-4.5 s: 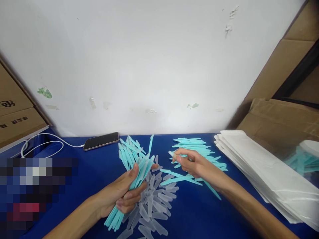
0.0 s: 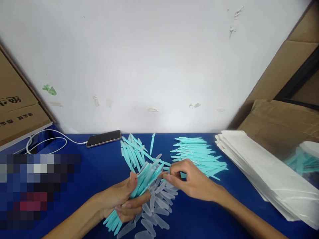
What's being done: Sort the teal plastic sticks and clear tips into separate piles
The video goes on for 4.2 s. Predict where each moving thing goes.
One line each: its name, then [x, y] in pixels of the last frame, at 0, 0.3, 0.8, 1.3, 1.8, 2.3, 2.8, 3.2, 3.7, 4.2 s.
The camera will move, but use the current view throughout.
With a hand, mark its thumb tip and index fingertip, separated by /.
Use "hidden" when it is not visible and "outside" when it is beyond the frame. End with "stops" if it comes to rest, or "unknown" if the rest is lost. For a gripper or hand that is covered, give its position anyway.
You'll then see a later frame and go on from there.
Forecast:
bundle of teal plastic sticks: [134, 197] [135, 199] [139, 203] [136, 200] [135, 198] [135, 200] [138, 202] [139, 200] [136, 198] [133, 197]
clear plastic tip: hidden hidden [163, 171] [172, 167] [166, 175] hidden hidden hidden hidden hidden
teal plastic stick: hidden hidden hidden hidden hidden hidden hidden [151, 186] [177, 158] [185, 164]
left hand: [135, 172]/[163, 184] [136, 175]/[167, 184] [144, 190]/[169, 194] [141, 180]/[170, 182] [143, 173]/[170, 195] [143, 176]/[168, 198] [148, 184]/[165, 200] [148, 185]/[166, 190] [146, 178]/[168, 181] [123, 155]/[169, 196]
right hand: [166, 174]/[185, 184] [171, 160]/[173, 169] [165, 168]/[160, 180] [174, 156]/[174, 167] [169, 174]/[171, 184] [167, 169]/[163, 165] [163, 179]/[163, 180] [163, 173]/[162, 178] [197, 141]/[193, 148] [176, 153]/[173, 163]

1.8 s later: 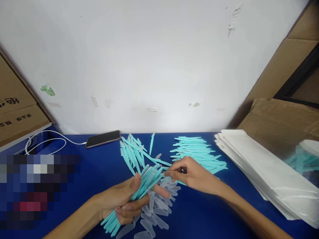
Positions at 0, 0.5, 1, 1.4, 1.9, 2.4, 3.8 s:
teal plastic stick: hidden hidden hidden [150, 186] [176, 158] [184, 163] hidden
left hand: [141, 173]/[169, 195] [142, 176]/[167, 199] [146, 185]/[164, 200] [146, 185]/[165, 191] [145, 179]/[167, 181] [121, 155]/[167, 196] [128, 150]/[151, 192]
right hand: [168, 174]/[170, 184] [165, 169]/[162, 165] [162, 179]/[161, 180] [162, 173]/[161, 178] [196, 141]/[192, 148] [175, 153]/[172, 163] [163, 176]/[153, 162]

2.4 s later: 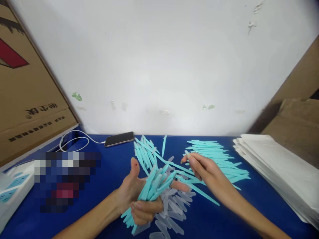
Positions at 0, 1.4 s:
left hand: [138, 155]/[183, 198] [144, 150]/[167, 192]
right hand: [189, 156]/[186, 166] [178, 178]/[167, 164]

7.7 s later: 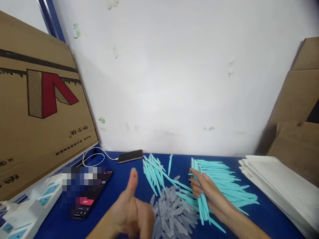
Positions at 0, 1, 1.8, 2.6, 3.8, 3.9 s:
left hand: [139, 170]/outside [166, 167]/[171, 168] [161, 166]/[175, 174] [155, 159]/[162, 168] [166, 174]/[175, 185] [164, 172]/[172, 183]
right hand: [189, 167]/[191, 172] [183, 178]/[180, 185] [184, 176]/[180, 182] unknown

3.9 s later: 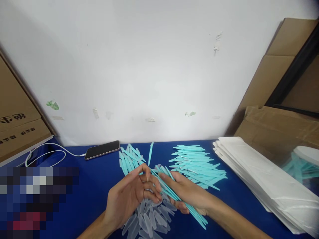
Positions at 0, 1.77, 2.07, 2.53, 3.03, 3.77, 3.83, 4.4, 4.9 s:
bundle of teal plastic sticks: hidden [180, 176] [180, 176] [175, 186] [177, 190] [180, 211] [180, 211] [180, 214] [184, 203]
left hand: [140, 168]/[149, 181] [128, 159]/[137, 173] [139, 165]/[149, 181] [116, 152]/[140, 168] [103, 170]/[125, 206] [134, 174]/[153, 201] [136, 175]/[154, 201] [144, 179]/[158, 204] [134, 159]/[146, 182]

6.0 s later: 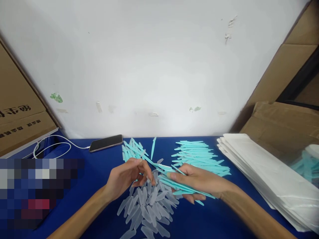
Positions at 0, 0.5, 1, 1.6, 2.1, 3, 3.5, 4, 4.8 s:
bundle of teal plastic sticks: [183, 185] [176, 181] [175, 186] [175, 181] [179, 172] [192, 173] [192, 170] [194, 156] [200, 158]
left hand: [142, 158]/[152, 181] [140, 156]/[152, 169] [144, 162]/[157, 179] [137, 156]/[147, 171] [145, 162]/[151, 178] [139, 157]/[148, 171] [112, 160]/[143, 193] [116, 174]/[149, 203] [124, 143]/[140, 166]
right hand: [170, 175]/[179, 199] [166, 171]/[164, 177] [164, 173]/[173, 198] [164, 174]/[163, 177] [169, 162]/[174, 172] [178, 149]/[176, 161] [179, 148]/[176, 162] [178, 153]/[184, 144] [189, 152]/[191, 147]

